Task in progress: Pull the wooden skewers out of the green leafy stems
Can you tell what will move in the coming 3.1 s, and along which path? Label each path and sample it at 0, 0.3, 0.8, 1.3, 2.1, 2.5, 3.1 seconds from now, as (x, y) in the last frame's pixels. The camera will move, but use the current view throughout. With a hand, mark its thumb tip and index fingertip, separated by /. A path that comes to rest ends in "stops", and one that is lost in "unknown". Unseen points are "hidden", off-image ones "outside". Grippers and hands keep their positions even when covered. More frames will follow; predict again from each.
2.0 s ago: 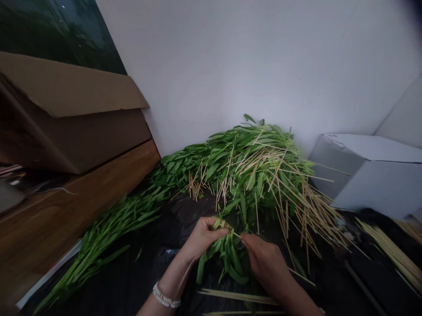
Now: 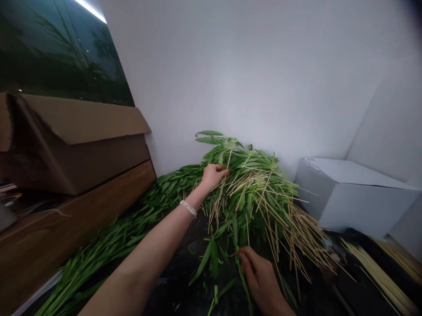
wooden skewer threaded with leafy greens: (223, 149) (241, 155) hidden hidden hidden hidden hidden
black plastic sheet: (181, 276) (181, 276) (181, 276) (181, 276) (181, 276) (151, 315) (182, 300)
left hand: (228, 171)/(228, 173) (239, 168)/(239, 168) (215, 200)/(217, 200) (70, 270)/(70, 272) (57, 300)/(62, 279) (108, 263)/(112, 252) (167, 249)/(171, 236)
right hand: (242, 255)/(237, 261) (242, 256)/(237, 262) (239, 265)/(234, 267) (239, 276)/(235, 267) (240, 269)/(235, 266) (262, 244)/(259, 243) (329, 240)/(321, 237)

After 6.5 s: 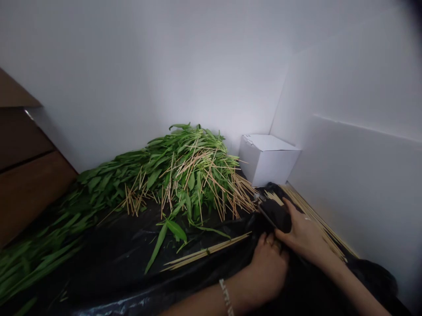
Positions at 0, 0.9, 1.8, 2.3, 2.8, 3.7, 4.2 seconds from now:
black plastic sheet: (142, 272) outside outside stops
small bunch of bare wooden skewers: (208, 252) (206, 256) (194, 263) stops
small sprig of broad green leaves: (167, 233) (167, 233) (167, 233) (154, 237) (153, 287) stops
left hand: (293, 269)/(290, 247) (171, 275)/(180, 265) (153, 238)/(158, 225) (138, 237)/(145, 233) (133, 234)/(150, 232) (158, 247)/(167, 246) unknown
right hand: (280, 228)/(285, 201) (233, 238)/(229, 230) (200, 221)/(201, 222) (201, 217)/(200, 218) (188, 241)/(172, 239) (185, 217)/(189, 217) (172, 242)/(174, 242)

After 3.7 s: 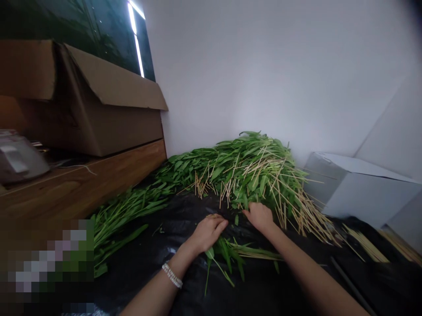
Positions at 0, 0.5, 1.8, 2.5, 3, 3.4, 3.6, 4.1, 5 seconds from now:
bunch of green leafy stems: (115, 224) (115, 224) (108, 201) (105, 175) (169, 248) (195, 254) stops
right hand: (245, 209)/(247, 211) (238, 223)/(237, 226) (236, 238)/(234, 241) (236, 239)/(234, 242) (237, 238)/(235, 242) (242, 232)/(236, 233) (240, 234)/(234, 234) (233, 231)/(230, 235) (241, 213)/(236, 215)

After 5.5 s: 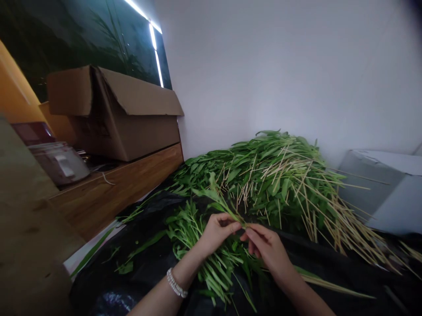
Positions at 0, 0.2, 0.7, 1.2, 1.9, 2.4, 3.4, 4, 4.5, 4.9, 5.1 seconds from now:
single green leafy stem: (229, 211) (229, 212) (234, 211) (244, 199) (237, 207) (235, 215) (238, 219) (235, 218) (240, 216) (239, 220) (240, 224)
left hand: (242, 224)/(243, 222) (239, 220)/(243, 220) (246, 229)/(240, 229) (242, 257)/(244, 250) (216, 209)/(221, 202) (220, 210)/(223, 208) (221, 215)/(227, 210) (222, 214)/(225, 214) (196, 197)/(201, 198) (228, 218)/(230, 213) (228, 223)/(233, 219)
right hand: (246, 228)/(240, 229) (248, 227)/(238, 233) (244, 230)/(242, 234) (257, 221)/(255, 225) (257, 226)/(254, 227) (257, 228)/(252, 227) (258, 228)/(252, 227) (252, 227)/(248, 230) (257, 224)/(257, 236) (254, 227)/(252, 235) (253, 229)/(250, 235)

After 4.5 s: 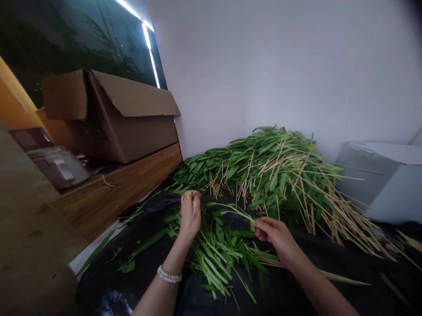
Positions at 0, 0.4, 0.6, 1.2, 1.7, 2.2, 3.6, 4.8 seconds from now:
single green leafy stem: (237, 212) (237, 216) (238, 220) (236, 220) (238, 214) (241, 213) (241, 217) (242, 217)
left hand: (194, 195)/(199, 196) (226, 214)/(228, 209) (226, 220)/(231, 215) (224, 217)/(228, 217) (199, 195)/(203, 200) (230, 219)/(233, 214) (221, 208)/(218, 208) (204, 200)/(211, 195)
right hand: (254, 219)/(255, 231) (251, 222)/(250, 230) (250, 224)/(248, 230) (250, 226)/(245, 231) (256, 222)/(253, 221) (252, 222)/(249, 224) (253, 225)/(248, 224) (253, 225)/(248, 221)

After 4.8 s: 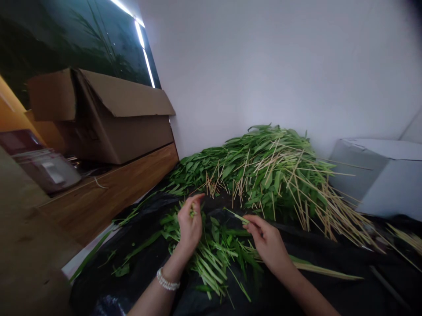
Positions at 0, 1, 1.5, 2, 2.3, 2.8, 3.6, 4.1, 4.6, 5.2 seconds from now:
bunch of green leafy stems: (208, 254) (208, 254) (208, 254) (208, 254) (208, 254) (208, 254) (208, 254) (208, 254) (209, 267) (208, 266)
single green leafy stem: (237, 216) (249, 225) (255, 212) (260, 213) (267, 209) (261, 212) (263, 208) hidden hidden hidden
left hand: (199, 200)/(206, 195) (247, 228)/(243, 225) (234, 191)/(243, 202) outside/(296, 302) outside/(311, 284) (242, 245)/(242, 246) (241, 260)/(246, 257) (197, 247)/(206, 251) (211, 257)/(213, 264) (210, 247)/(217, 237)
right hand: (248, 223)/(243, 220) (253, 226)/(256, 240) (260, 214)/(254, 217) (265, 215)/(258, 214) (272, 211)/(266, 209) (266, 214)/(260, 213) (269, 211)/(264, 209) (240, 240)/(232, 225) (219, 279)/(225, 284) (219, 274)/(222, 274)

